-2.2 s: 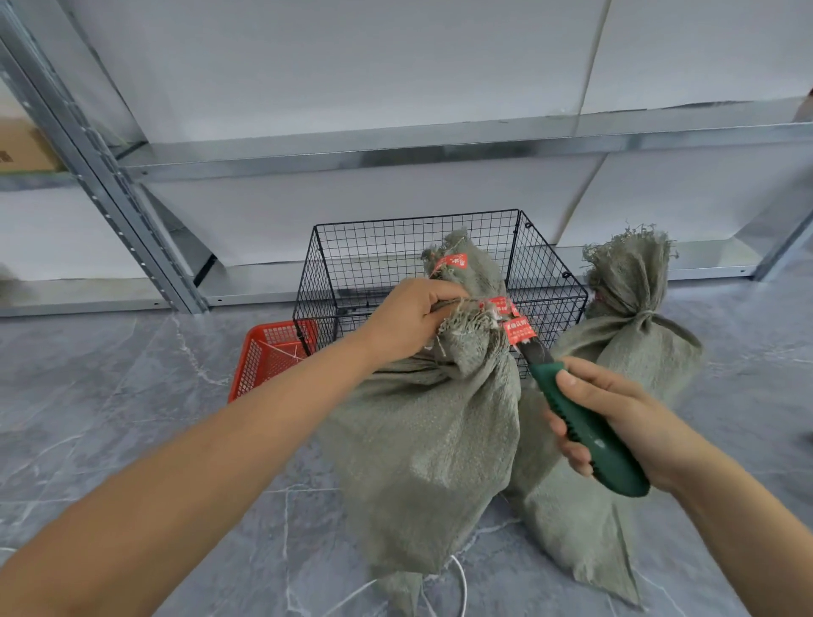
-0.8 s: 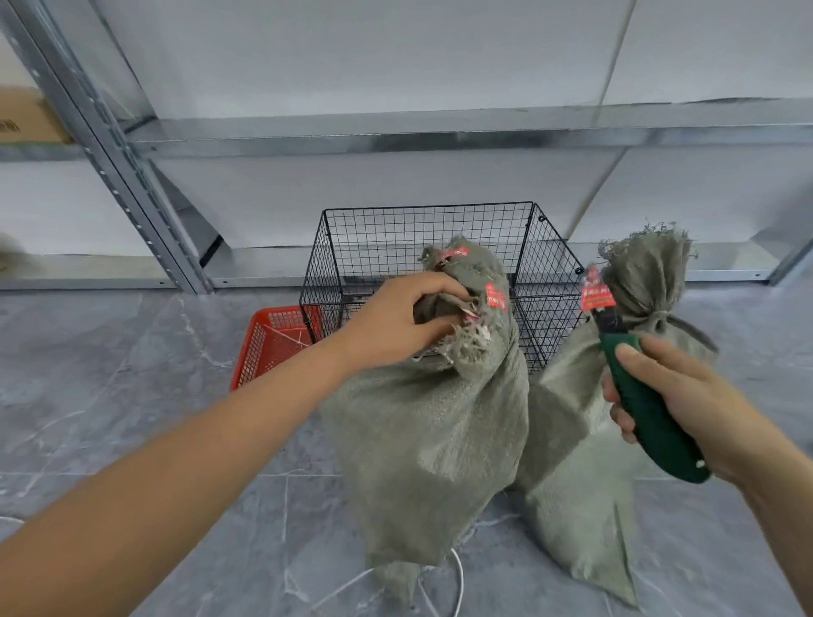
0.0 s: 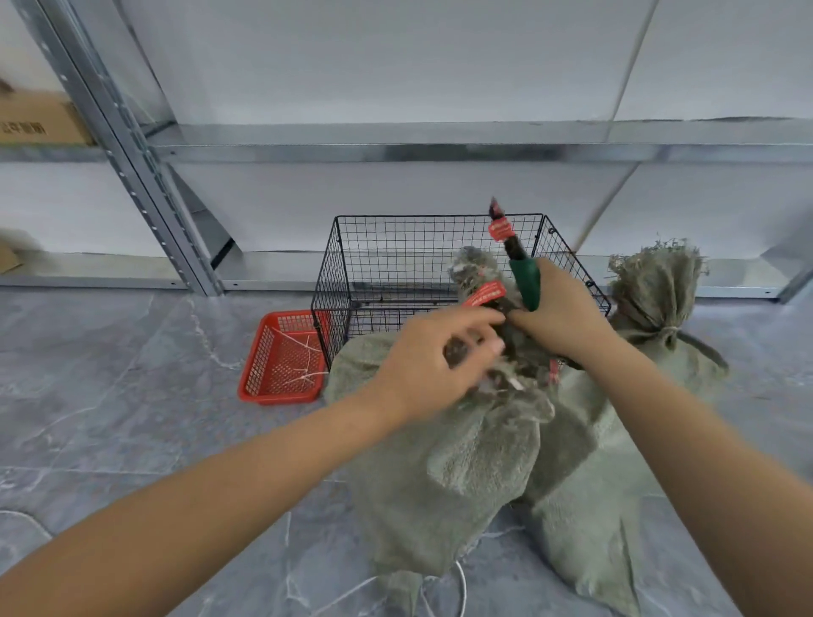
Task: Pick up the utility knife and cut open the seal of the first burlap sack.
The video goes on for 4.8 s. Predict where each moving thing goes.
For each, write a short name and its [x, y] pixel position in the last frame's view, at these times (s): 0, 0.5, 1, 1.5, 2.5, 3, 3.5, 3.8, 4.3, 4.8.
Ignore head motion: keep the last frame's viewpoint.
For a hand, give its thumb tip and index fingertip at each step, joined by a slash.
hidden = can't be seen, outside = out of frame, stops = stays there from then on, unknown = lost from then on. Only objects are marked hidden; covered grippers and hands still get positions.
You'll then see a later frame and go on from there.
green utility knife: [522, 271] [609, 272] [616, 280] [680, 283] [615, 347] [615, 349] [598, 389] [596, 374] [597, 378] [642, 375]
gray-green burlap sack with red tape: [442, 452] [445, 450] [438, 448] [434, 459] [433, 454] [435, 456] [428, 451] [424, 454] [424, 454] [418, 450]
left hand: [507, 337]/[509, 312] [555, 313]/[524, 234] [546, 334]/[530, 328] [553, 311]/[531, 312] [548, 307]/[536, 258] [541, 312]/[543, 291] [549, 297]/[541, 297] [548, 281]/[534, 294] [536, 288]/[529, 302] [524, 298]/[528, 303]
right hand: [508, 309]/[518, 280] [558, 293]/[570, 279] [592, 309]/[590, 288] [614, 304]/[651, 285] [580, 348]/[598, 347] [588, 353]/[598, 365] [577, 360]/[572, 382] [571, 335]/[565, 362] [567, 338]/[561, 360] [592, 343]/[589, 368]

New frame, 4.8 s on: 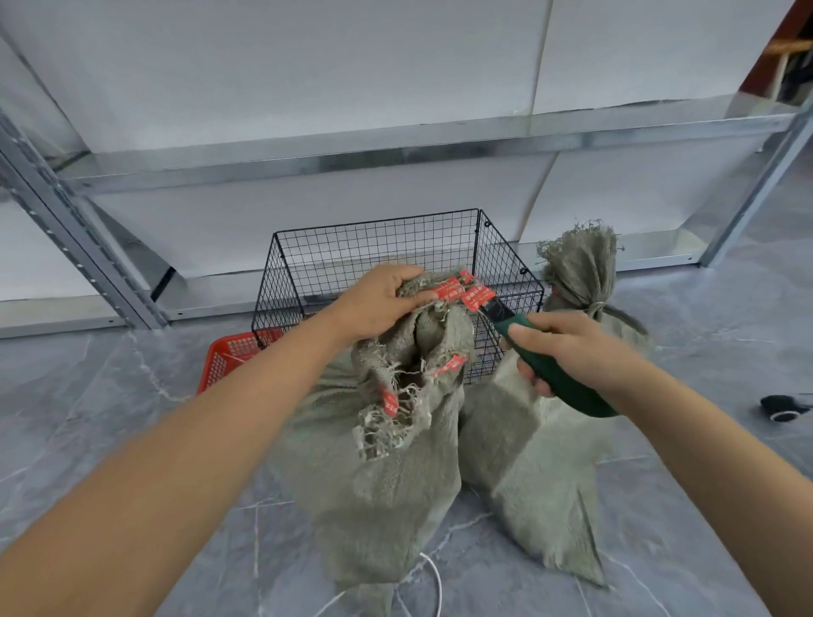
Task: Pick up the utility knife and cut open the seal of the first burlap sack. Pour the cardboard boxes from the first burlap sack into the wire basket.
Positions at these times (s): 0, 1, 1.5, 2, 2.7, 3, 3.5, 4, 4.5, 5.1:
green utility knife: [540, 354] [450, 301] [464, 300] [555, 324] [706, 616] outside outside outside hidden hidden
gray-green burlap sack with red tape: [381, 455] [392, 440] [392, 436] [390, 435] [358, 409] [358, 409] [358, 409] [379, 416] [366, 431] [353, 396]
left hand: [441, 294]/[445, 298] [390, 274]/[388, 247] [364, 311]/[351, 289] [449, 292]/[439, 246] [637, 609]/[648, 564] [624, 593]/[623, 552] [615, 561]/[614, 526] [498, 370]/[499, 333] [386, 407]/[340, 341] [237, 269]/[224, 273]
right hand: [504, 329]/[505, 352] [408, 303]/[438, 302] [459, 319]/[473, 298] [519, 310]/[531, 316] [673, 602]/[702, 609] outside [642, 583]/[665, 575] [494, 417]/[500, 384] [391, 397]/[406, 350] [341, 237]/[344, 239]

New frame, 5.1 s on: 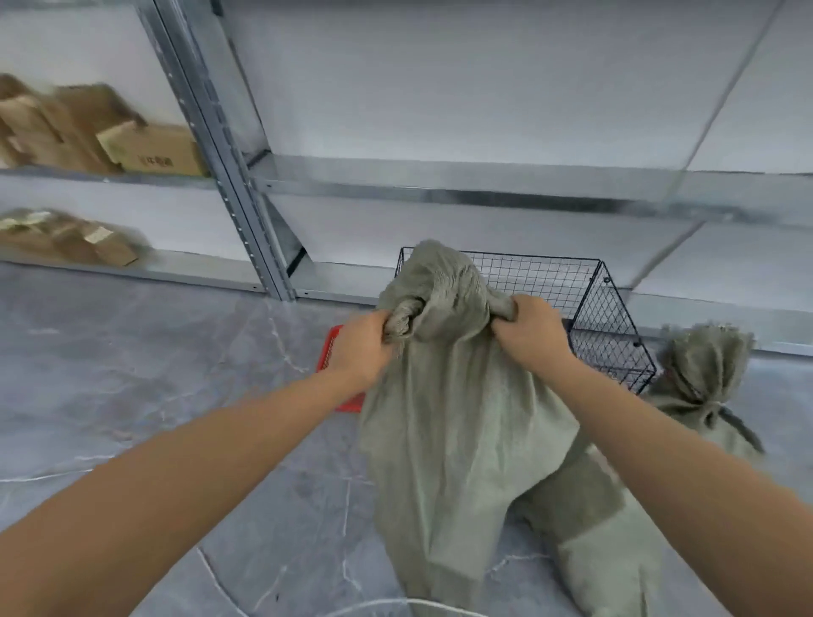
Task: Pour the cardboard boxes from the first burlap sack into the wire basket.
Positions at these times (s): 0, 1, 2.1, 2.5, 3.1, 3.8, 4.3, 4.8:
gray-green burlap sack with red tape: [451, 420] [455, 311] [454, 317] [456, 331] [454, 340] [517, 305] [520, 287] [497, 275]
left hand: [413, 331]/[397, 326] outside/[454, 10] [449, 213]/[443, 210] [415, 300]/[427, 278] [421, 305]/[429, 289] [448, 248]/[430, 245] [425, 182]/[434, 183] [440, 97]/[448, 102]
right hand: [495, 319]/[501, 327] [516, 37]/[521, 12] [480, 190]/[494, 188] [458, 324]/[466, 297] [483, 346]/[474, 344] [557, 176]/[551, 182] [608, 129]/[603, 138] [640, 137]/[632, 138]

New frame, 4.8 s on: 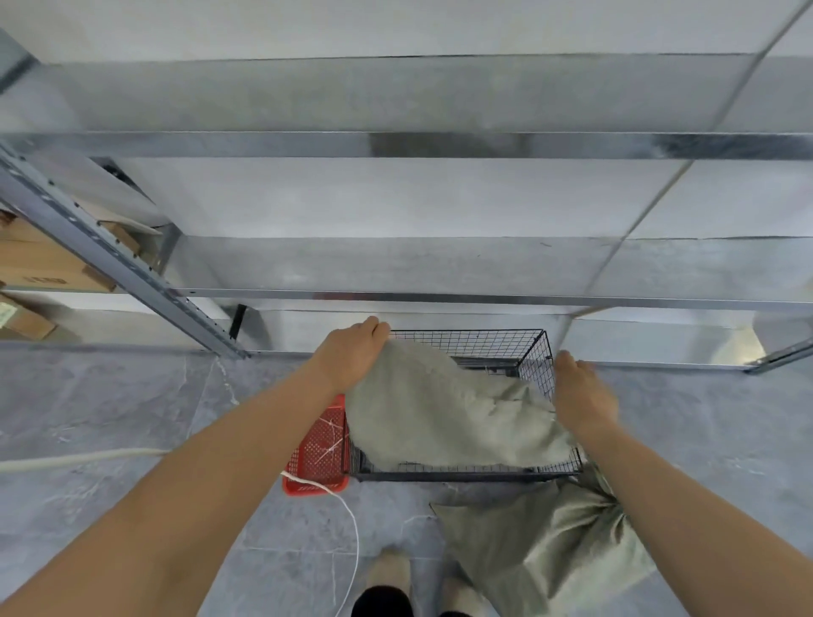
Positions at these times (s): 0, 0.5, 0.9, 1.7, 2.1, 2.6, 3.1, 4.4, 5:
gray-green burlap sack with red tape: [445, 410] [426, 410] [433, 373] [527, 294] [516, 274] [496, 234] [527, 268] [446, 272] [484, 201]
left hand: [367, 340]/[377, 328] [340, 335]/[346, 328] [280, 349]/[297, 326] [283, 132]/[282, 129] [238, 32]/[231, 41] outside outside outside outside
right hand: [567, 380]/[561, 368] [508, 399]/[500, 381] [538, 310]/[529, 309] [744, 87]/[705, 91] [779, 63]/[766, 81] outside outside [636, 10]/outside outside

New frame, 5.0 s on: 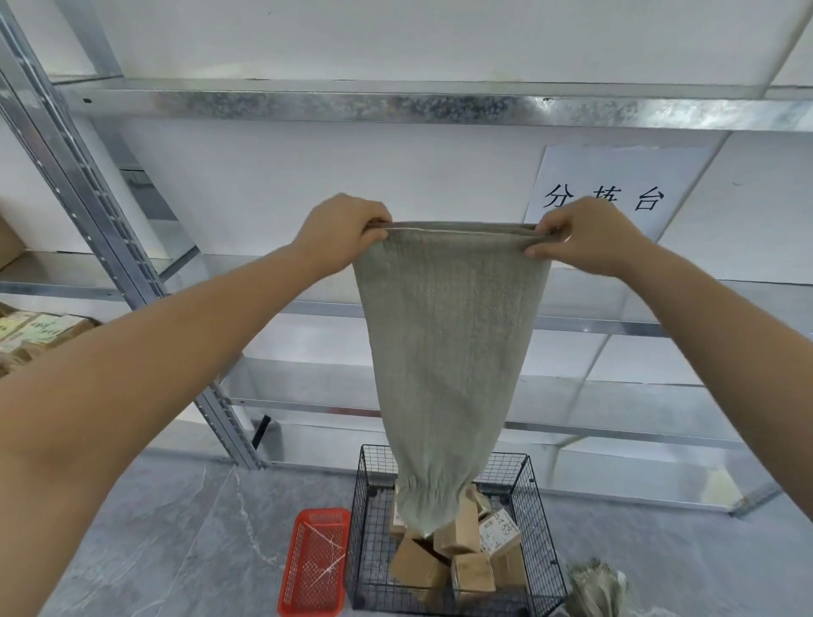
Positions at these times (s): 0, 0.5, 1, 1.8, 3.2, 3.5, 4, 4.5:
gray-green burlap sack with red tape: [445, 363] [447, 388] [415, 378] [403, 404] [396, 394] [427, 395] [413, 371] [408, 367]
left hand: [383, 231]/[389, 223] [387, 281]/[387, 275] [397, 267]/[412, 233] [434, 280]/[412, 247] [441, 291]/[412, 266] [431, 265]/[426, 243] [429, 286]/[421, 251] [407, 262]/[414, 252]
right hand: [523, 256]/[532, 251] [524, 272]/[533, 248] [510, 275]/[500, 266] [475, 290]/[481, 265] [477, 282]/[478, 276] [498, 270]/[488, 271] [471, 271]/[469, 262] [450, 300]/[460, 288]

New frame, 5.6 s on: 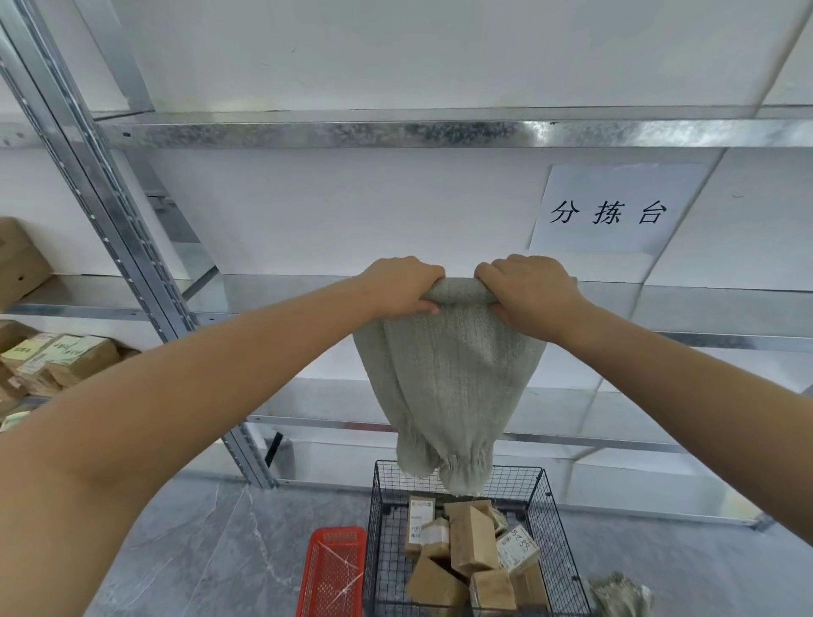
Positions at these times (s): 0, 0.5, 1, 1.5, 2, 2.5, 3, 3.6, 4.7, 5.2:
gray-green burlap sack with red tape: [451, 369] [424, 376] [444, 368] [460, 364] [442, 381] [444, 347] [455, 343] [461, 352] [438, 347] [450, 329]
left hand: [441, 304]/[433, 286] [429, 297]/[427, 268] [445, 288]/[442, 268] [433, 301]/[426, 292] [443, 318]/[431, 278] [441, 282]/[447, 254] [450, 296]/[446, 273] [465, 287]/[453, 255] [441, 304]/[432, 279] [452, 310]/[455, 266]
right hand: [491, 292]/[486, 277] [477, 296]/[484, 279] [465, 316]/[470, 276] [483, 286]/[489, 263] [474, 302]/[480, 289] [466, 315]/[474, 300] [477, 297]/[484, 267] [479, 278]/[488, 250] [466, 324]/[460, 275] [478, 294]/[478, 266]

